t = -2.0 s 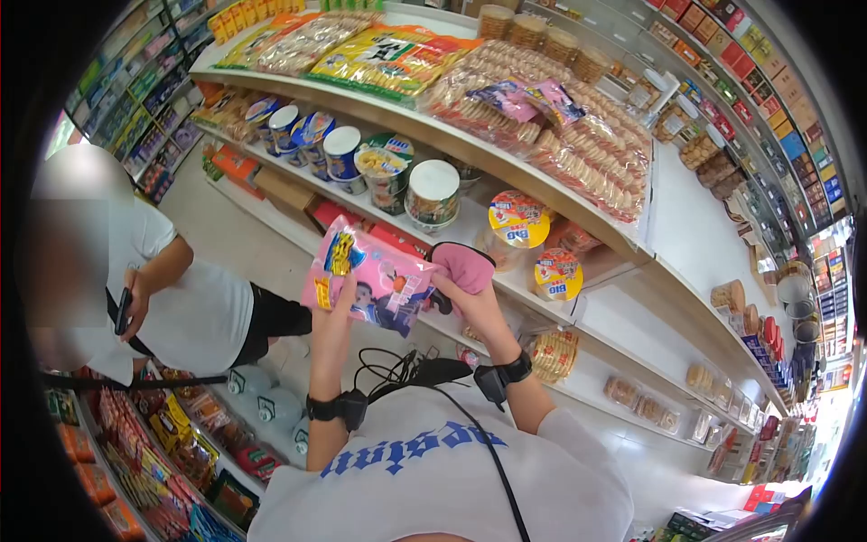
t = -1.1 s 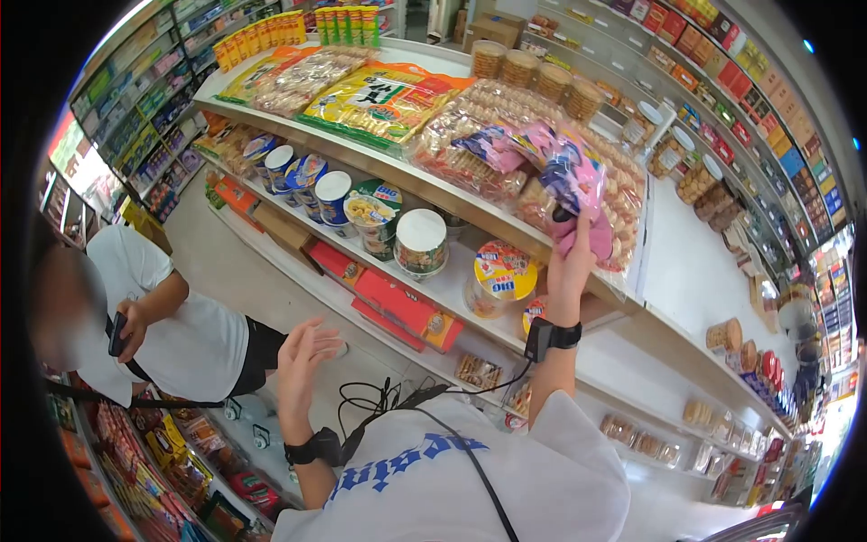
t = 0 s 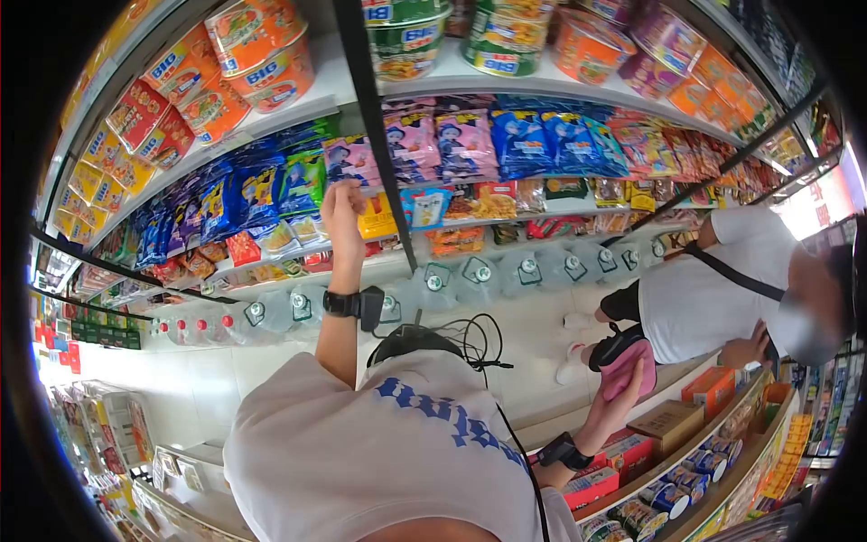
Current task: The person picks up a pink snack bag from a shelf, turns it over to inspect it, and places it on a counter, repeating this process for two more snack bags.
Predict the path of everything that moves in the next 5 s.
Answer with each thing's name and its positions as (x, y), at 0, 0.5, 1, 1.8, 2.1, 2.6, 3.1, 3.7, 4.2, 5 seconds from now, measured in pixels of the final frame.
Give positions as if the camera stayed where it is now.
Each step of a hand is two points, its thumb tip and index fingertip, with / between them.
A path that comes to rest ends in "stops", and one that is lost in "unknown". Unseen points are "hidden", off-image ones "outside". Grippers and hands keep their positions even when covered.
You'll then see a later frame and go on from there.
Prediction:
pink cloth with black handheld device: (625, 364) (603, 345) (568, 307) (606, 330) (640, 362) (647, 414) (670, 406) (641, 395) (623, 329) (586, 327)
pink snack bag: (352, 163) (351, 159) (345, 189) (557, 259) (626, 276) (662, 322) (641, 395) (657, 351) (579, 304) (560, 282)
left hand: (346, 185)/(357, 185) (334, 164)/(328, 167) (316, 199)/(313, 193) (558, 259)/(561, 242) (629, 281)/(629, 260) (667, 326)/(671, 309) (632, 410)/(651, 390) (652, 373)/(661, 325) (575, 247)/(593, 269) (561, 243)/(568, 262)
right hand: (644, 365)/(642, 347) (622, 344)/(616, 333) (593, 302)/(578, 293) (579, 317)/(583, 302) (641, 344)/(631, 344) (660, 405)/(650, 396) (679, 402)/(679, 383) (626, 371)/(652, 356) (615, 319)/(609, 301) (573, 318)/(566, 315)

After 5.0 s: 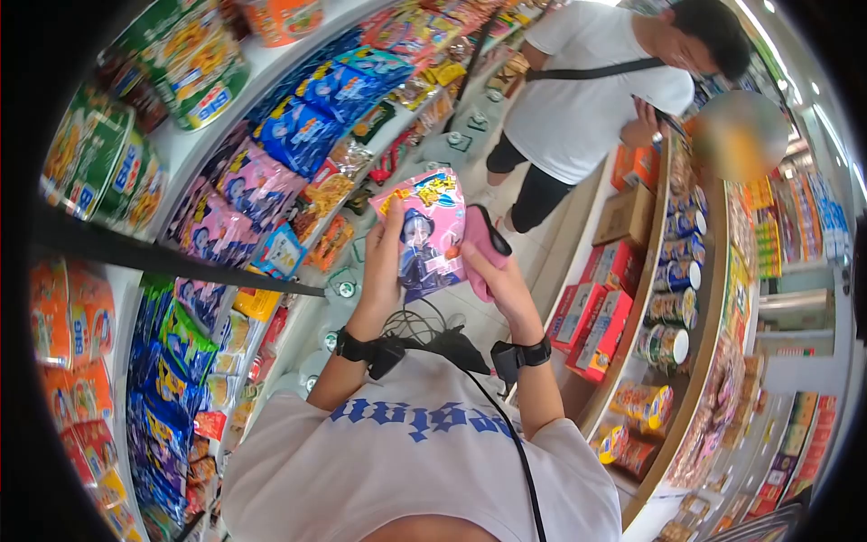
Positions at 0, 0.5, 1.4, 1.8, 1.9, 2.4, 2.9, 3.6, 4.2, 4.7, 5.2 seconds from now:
pink cloth with black handheld device: (484, 244) (632, 303) (697, 472) (680, 396) (687, 350) (594, 230) (573, 235) (591, 239) (603, 242) (595, 240) (596, 240)
pink snack bag: (425, 233) (592, 283) (709, 468) hidden hidden hidden hidden hidden hidden hidden hidden
pink snack bag: hidden hidden hidden hidden hidden (186, 322) (191, 294) stops
left hand: (394, 203)/(416, 207) (567, 243)/(567, 239) (645, 271)/(639, 270) (590, 238)/(589, 234) (535, 228)/(536, 221) (212, 333)/(217, 319) (206, 267)/(213, 270) (191, 278)/(188, 277) (201, 276)/(199, 274) (185, 289)/(184, 290) (182, 280)/(184, 275)
right hand: (464, 249)/(458, 248) (627, 302)/(625, 295) (704, 471)/(701, 471) (682, 387)/(686, 389) (682, 346)/(696, 343) (598, 229)/(595, 212) (574, 233)/(574, 216) (595, 235)/(591, 219) (611, 238)/(601, 227) (604, 232)/(594, 219) (603, 232)/(594, 219)

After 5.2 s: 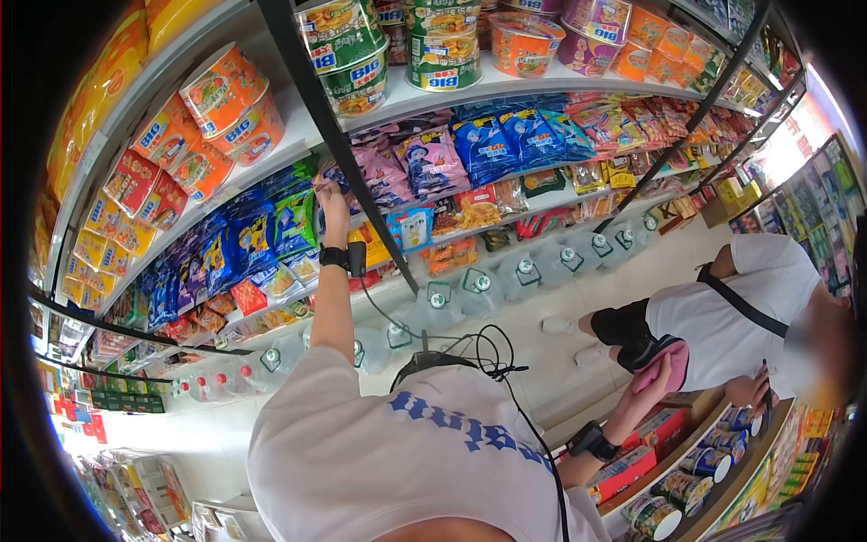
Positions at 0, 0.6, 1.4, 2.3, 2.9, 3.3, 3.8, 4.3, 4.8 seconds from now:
pink cloth with black handheld device: (660, 364) (638, 344) (599, 311) (662, 368) (653, 387) (655, 372) (660, 398) (651, 421) outside
pink snack bag: (336, 191) (312, 209) (563, 286) (624, 363) (655, 353) (629, 367) (664, 363) (656, 379) (695, 524)
left hand: (332, 180)/(336, 179) (310, 224)/(306, 224) (520, 300)/(524, 261) (630, 368)/(651, 345) (650, 371)/(661, 306) (642, 364)/(657, 347) (642, 360)/(652, 329) (659, 334)/(660, 346) (683, 416)/(677, 421)
right hand: (669, 359)/(668, 347) (654, 339)/(649, 328) (577, 307)/(573, 295) (646, 367)/(680, 348) (645, 369)/(658, 360) (656, 359)/(659, 344) (643, 377)/(664, 370) (637, 408)/(649, 396) (662, 539)/(663, 538)

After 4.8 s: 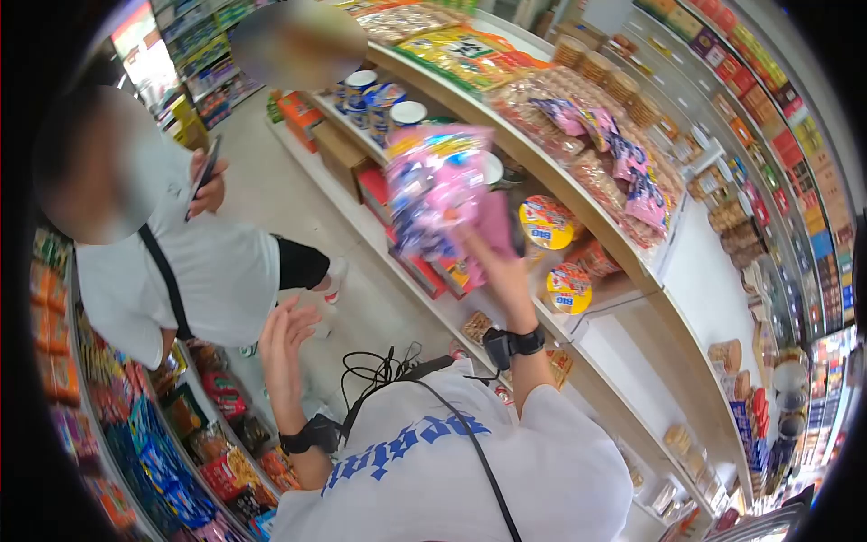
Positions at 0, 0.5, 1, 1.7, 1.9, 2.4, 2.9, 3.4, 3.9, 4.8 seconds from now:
pink cloth with black handheld device: (496, 228) (630, 184) (344, 251) (227, 430) (227, 447) (231, 445) (237, 449) (212, 493) (215, 437) (230, 401)
pink snack bag: (436, 192) (640, 162) hidden hidden hidden hidden hidden hidden hidden hidden
pink snack bag: hidden hidden hidden outside outside outside outside outside (230, 485) (208, 428)
left hand: (280, 311)/(297, 299) (298, 282)/(311, 277) (228, 422)/(235, 409) outside outside outside outside outside (216, 487)/(209, 477) (173, 423)/(195, 417)
right hand: (469, 235)/(472, 222) (634, 170)/(629, 167) (341, 250)/(340, 246) (214, 433)/(215, 419) (216, 451)/(215, 437) (219, 447)/(220, 435) (213, 443)/(224, 441) (206, 500)/(202, 494) (219, 447)/(206, 441) (228, 423)/(208, 403)

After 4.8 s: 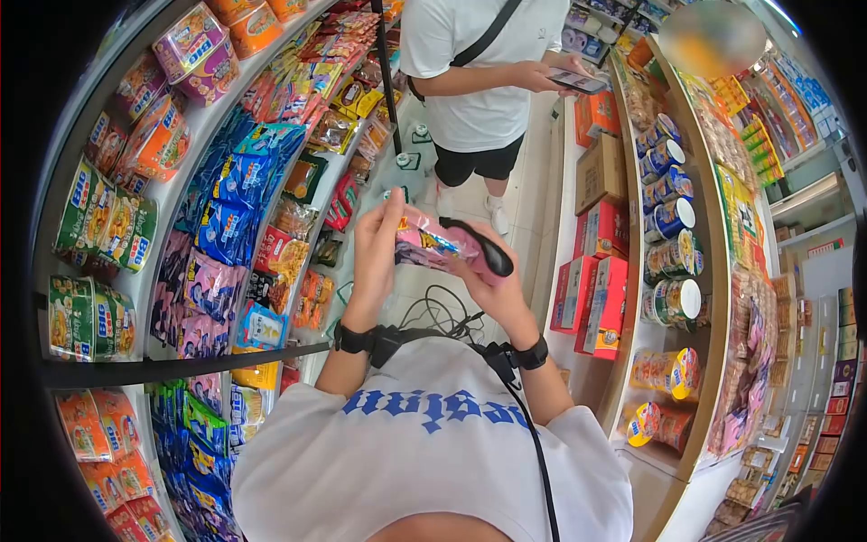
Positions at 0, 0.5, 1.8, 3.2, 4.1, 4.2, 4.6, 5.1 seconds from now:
pink cloth with black handheld device: (481, 249) (434, 241) (529, 241) (758, 340) (436, 227) (406, 232) (363, 262) (371, 264)
pink snack bag: (428, 238) (417, 186) (454, 215) hidden hidden hidden hidden hidden
left hand: (394, 192)/(421, 215) (425, 216)/(411, 177) (422, 190)/(444, 185) (477, 218)/(478, 209) (209, 407)/(207, 397) (204, 398)/(204, 390) (193, 365)/(207, 367) (192, 363)/(201, 361)
right hand: (449, 258)/(454, 224) (411, 251)/(421, 195) (525, 251)/(537, 210) (769, 341)/(766, 334) (437, 212)/(430, 204) (407, 219)/(403, 210) (359, 247)/(355, 238) (366, 251)/(363, 242)

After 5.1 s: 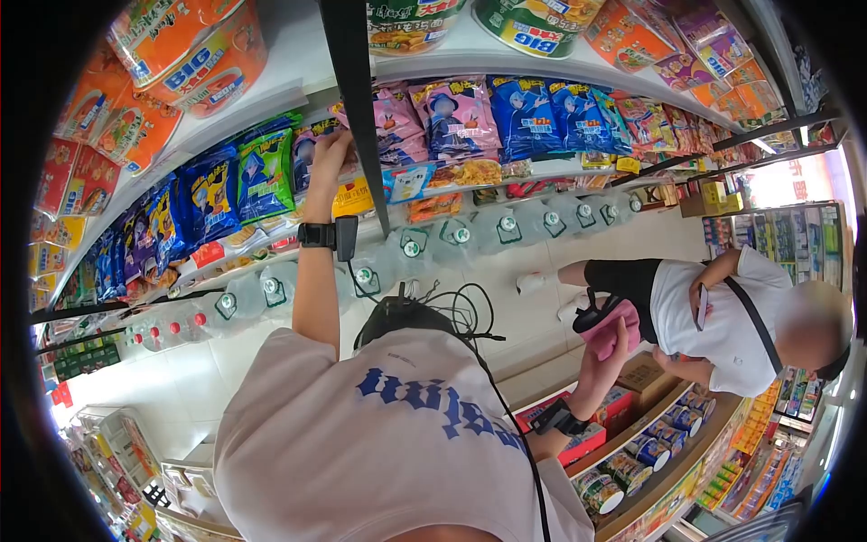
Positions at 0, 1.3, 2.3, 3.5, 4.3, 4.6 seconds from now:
pink cloth with black handheld device: (610, 327) (606, 309) (666, 415) (669, 398) (653, 405) (652, 406)
pink snack bag: (320, 152) (572, 287) (647, 409) (652, 379) (646, 371) (638, 370)
left hand: (348, 131)/(356, 141) (540, 289)/(540, 288) (661, 409)/(654, 405) (669, 354)/(662, 356) (666, 337)/(666, 336) (657, 333)/(655, 329)
right hand: (623, 322)/(621, 309) (606, 308)/(586, 304) (671, 411)/(673, 395) (679, 385)/(676, 369) (655, 390)/(655, 375) (653, 389)/(651, 376)

